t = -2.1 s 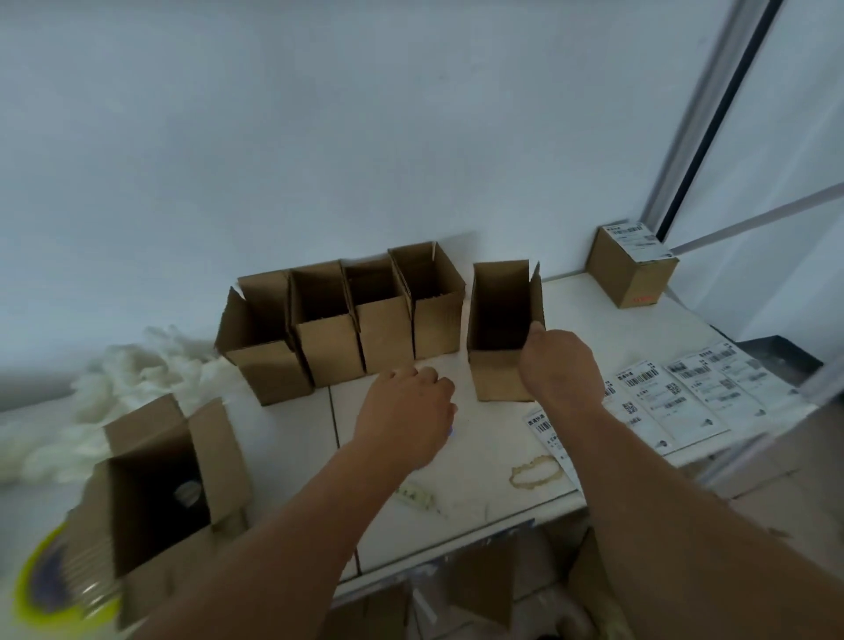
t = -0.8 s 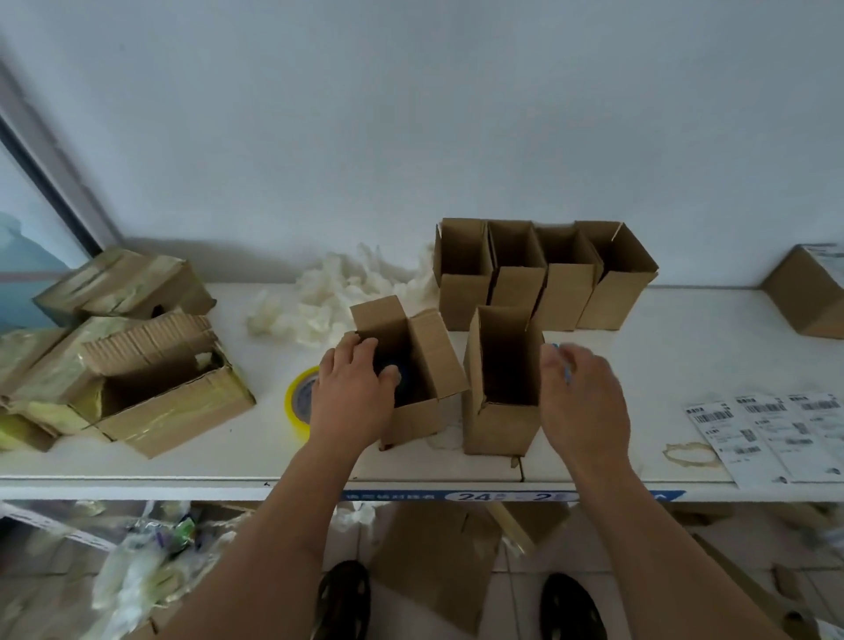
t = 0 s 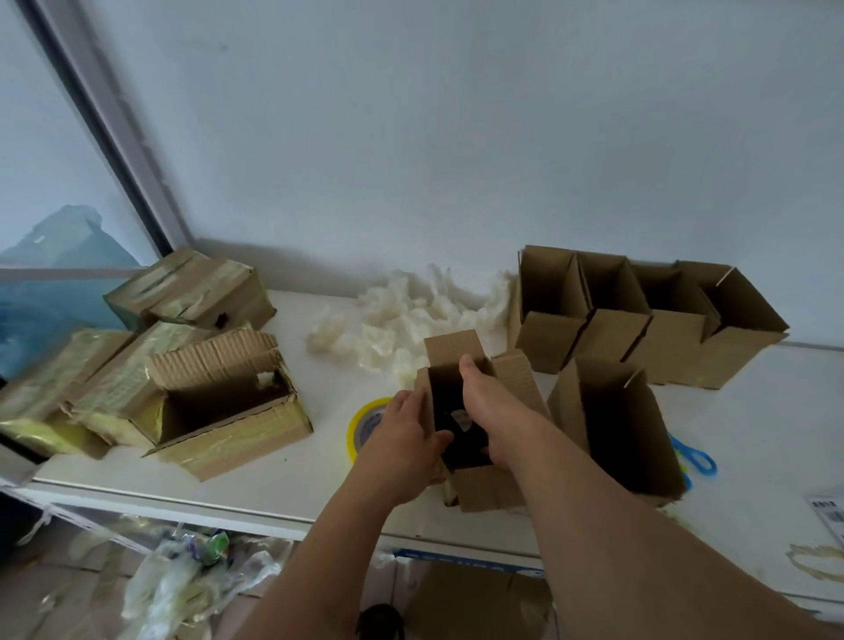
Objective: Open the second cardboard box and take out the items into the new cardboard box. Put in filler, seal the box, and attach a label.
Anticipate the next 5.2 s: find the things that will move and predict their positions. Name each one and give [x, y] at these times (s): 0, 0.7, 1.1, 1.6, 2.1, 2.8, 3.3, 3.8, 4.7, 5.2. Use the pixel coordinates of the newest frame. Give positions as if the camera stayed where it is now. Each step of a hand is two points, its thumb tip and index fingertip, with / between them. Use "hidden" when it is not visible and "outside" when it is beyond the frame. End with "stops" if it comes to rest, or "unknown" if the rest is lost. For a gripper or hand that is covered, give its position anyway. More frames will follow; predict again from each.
new narrow cardboard box: [617, 433] [617, 433] [617, 433] [617, 433] [617, 433] [650, 460] [625, 453] [610, 467] [582, 484] [582, 484]
worn cardboard box with torn flap: [477, 422] [484, 423] [485, 422] [464, 426] [460, 431] [471, 446] stops
blue tape measure: [462, 425] [454, 421] [462, 406] [536, 399] [636, 417] [668, 433] [605, 472] [578, 468] stops
white filler wad: hidden hidden hidden hidden hidden hidden hidden hidden [404, 334] [387, 336]
left hand: [447, 422]/[425, 378] [453, 424]/[430, 376] [459, 424]/[437, 383] [423, 430]/[420, 377] [408, 412]/[415, 363] [659, 468]/[601, 377] [592, 472]/[590, 413] [565, 501]/[543, 386] [542, 426]/[543, 426] [522, 443]/[536, 444]
right hand: [463, 352]/[459, 394] [463, 367]/[458, 400] [476, 358]/[463, 387] [589, 347]/[536, 384] [737, 385]/[642, 396] [770, 389]/[677, 418] [628, 384]/[618, 453] [652, 378]/[600, 437] [456, 309]/[460, 307] [379, 342]/[374, 313]

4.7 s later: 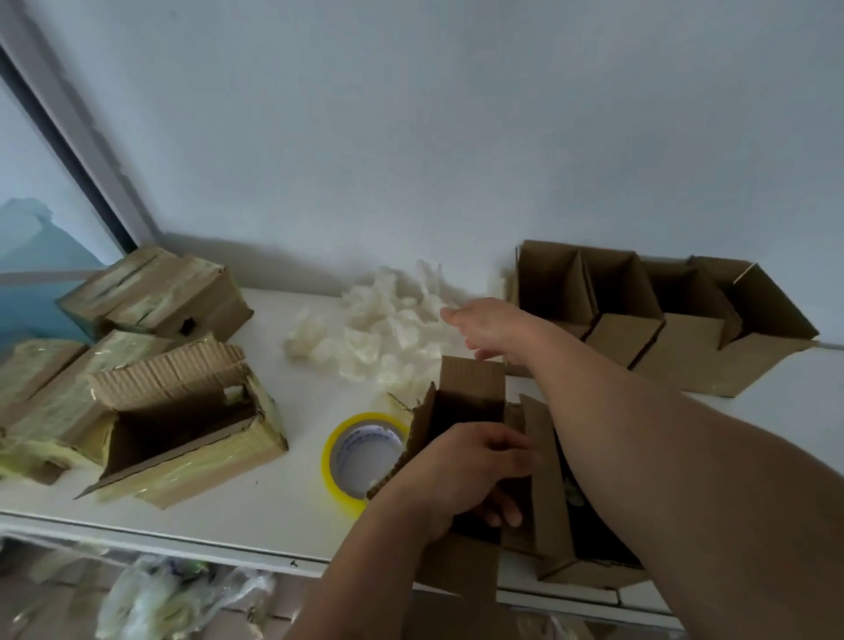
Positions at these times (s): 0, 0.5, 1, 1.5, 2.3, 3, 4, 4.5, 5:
new narrow cardboard box: [587, 515] [587, 515] [587, 515] [587, 515] [615, 514] [617, 511] [599, 420] stops
white filler wad: [389, 340] [370, 343] [368, 329] [610, 388] [573, 494] [590, 502] hidden hidden [594, 501]
white filler wad: [356, 351] [356, 351] [356, 351] [356, 351] [356, 351] [356, 351] [356, 351] [334, 345] [591, 361]
left hand: [540, 454]/[542, 452] [517, 473]/[533, 473] [508, 458]/[515, 452] [548, 472]/[543, 469] [536, 469]/[534, 464] [545, 463]/[543, 466] [312, 363]/[319, 362] [333, 368]/[337, 368] [531, 397]/[523, 386]
right hand: [445, 313]/[451, 309] [361, 350]/[357, 316] [368, 344]/[373, 317] [611, 381]/[606, 372] [563, 434]/[553, 460] [564, 391]/[568, 416] [338, 375]/[345, 328] [342, 354]/[356, 352] [595, 356]/[596, 348]

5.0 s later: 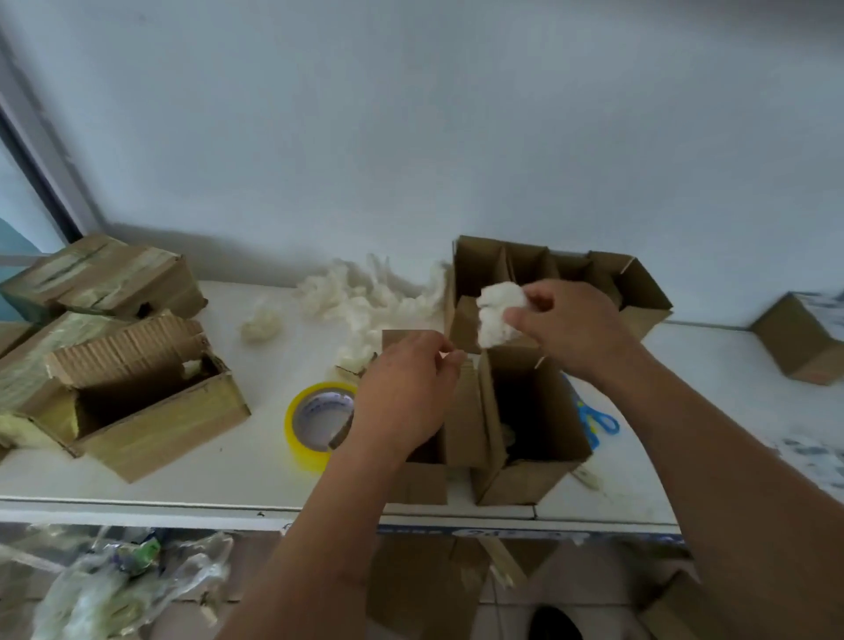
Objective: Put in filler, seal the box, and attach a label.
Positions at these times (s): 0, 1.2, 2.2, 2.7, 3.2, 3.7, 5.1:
new narrow cardboard box: [525, 425] [530, 425] [513, 431] [526, 428] [523, 432] [542, 435] [531, 438]
white filler wad: [500, 314] [531, 416] [517, 420] [530, 419] [530, 419] [530, 419] hidden
left hand: [457, 343]/[453, 339] [477, 393]/[480, 375] [467, 397]/[472, 384] [534, 420]/[486, 380] [514, 437]/[483, 378] [527, 423]/[510, 358] [518, 404]/[501, 395]
right hand: [503, 310]/[504, 306] [543, 426]/[537, 401] [523, 446]/[510, 442] [537, 392]/[526, 389] [538, 372]/[521, 371] [580, 354]/[562, 339] [545, 407]/[556, 383]

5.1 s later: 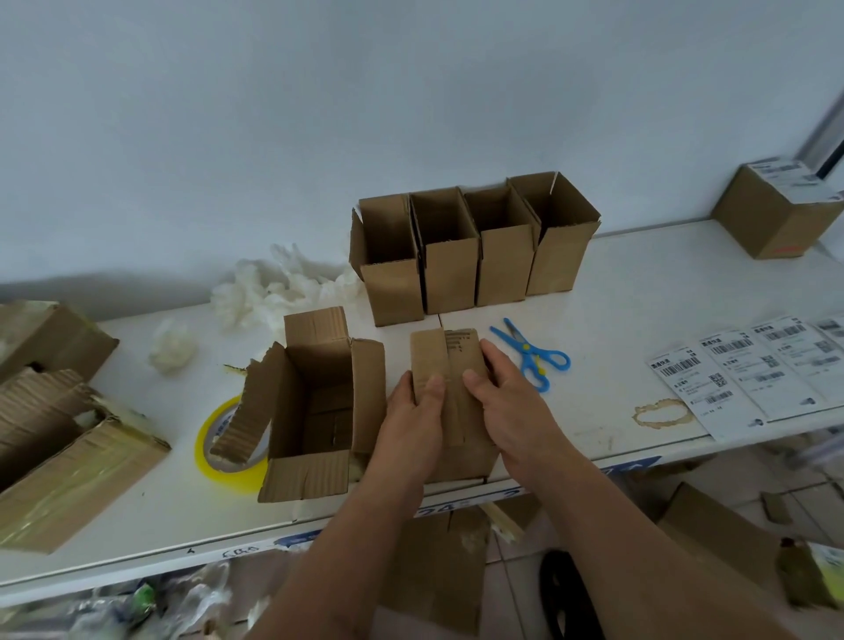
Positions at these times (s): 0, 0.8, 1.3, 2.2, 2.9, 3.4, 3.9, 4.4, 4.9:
worn cardboard box with torn flap: [316, 412] [316, 412] [316, 412] [316, 412] [316, 412] [316, 412] [316, 412] [321, 389] [281, 387]
yellow packing tape roll: [235, 442] [235, 442] [235, 442] [235, 442] [235, 449] [157, 450] [474, 350] [506, 346] [498, 344]
left hand: [432, 370]/[423, 363] [439, 390]/[429, 366] [436, 378]/[419, 355] [149, 479]/[161, 459] [72, 522]/[89, 496] [36, 467]/[57, 424] [433, 403]/[441, 364] [445, 364]/[442, 356] [400, 365]/[385, 351]
right hand: [467, 364]/[481, 334] [439, 335]/[458, 332] [444, 328]/[462, 322] [132, 437]/[143, 427] [207, 478]/[225, 483] [130, 453]/[158, 435] [506, 360]/[492, 339] [558, 342]/[534, 327] [554, 328]/[522, 321]

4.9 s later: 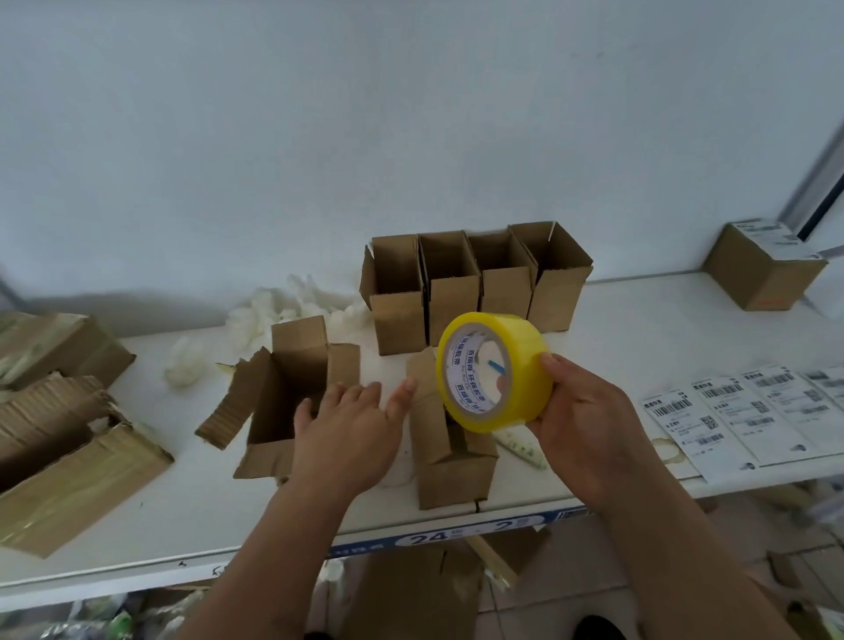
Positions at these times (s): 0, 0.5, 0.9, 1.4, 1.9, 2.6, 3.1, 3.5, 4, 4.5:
worn cardboard box with torn flap: [287, 402] [259, 401] stops
yellow packing tape roll: [493, 371] [485, 377] [480, 385] [511, 345] [492, 358] [509, 394] [475, 423] [467, 423] [464, 412] [461, 410]
left hand: [401, 386]/[388, 375] [420, 329]/[445, 368] [418, 314]/[463, 342] [435, 325]/[469, 340] [438, 345]/[446, 346] [446, 293]/[458, 297] [423, 329]/[434, 329] unknown
right hand: [544, 356]/[516, 350] [545, 360]/[508, 358] [523, 395]/[502, 377] [562, 358]/[532, 335] [538, 366]/[496, 364] [486, 359]/[503, 372] [463, 359]/[478, 390] [447, 356]/[464, 385] [440, 354]/[447, 384] [443, 353]/[451, 383]

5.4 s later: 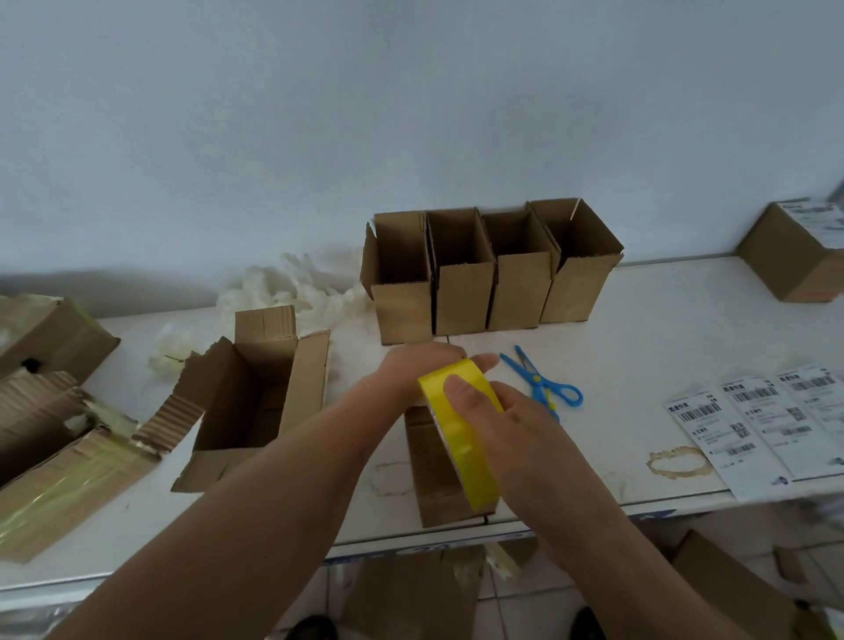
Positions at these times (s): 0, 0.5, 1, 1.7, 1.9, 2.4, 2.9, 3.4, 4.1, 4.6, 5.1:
new narrow cardboard box: [446, 449] [444, 450] [450, 446] [448, 452] [452, 449] [460, 460] [452, 464] [455, 457] [456, 437] stops
yellow packing tape roll: [464, 433] [497, 486] [498, 544] [491, 563] [477, 610] outside [479, 630] [466, 611] [477, 608] [482, 599] [467, 608]
right hand: [461, 361]/[464, 396] [486, 418]/[488, 450] [482, 468]/[481, 503] [469, 490]/[469, 519] [454, 523]/[452, 555] [460, 562]/[462, 596] [455, 569]/[456, 593] [445, 571]/[438, 568] [454, 539]/[452, 577] [473, 509]/[465, 540] [529, 448]/[530, 461]

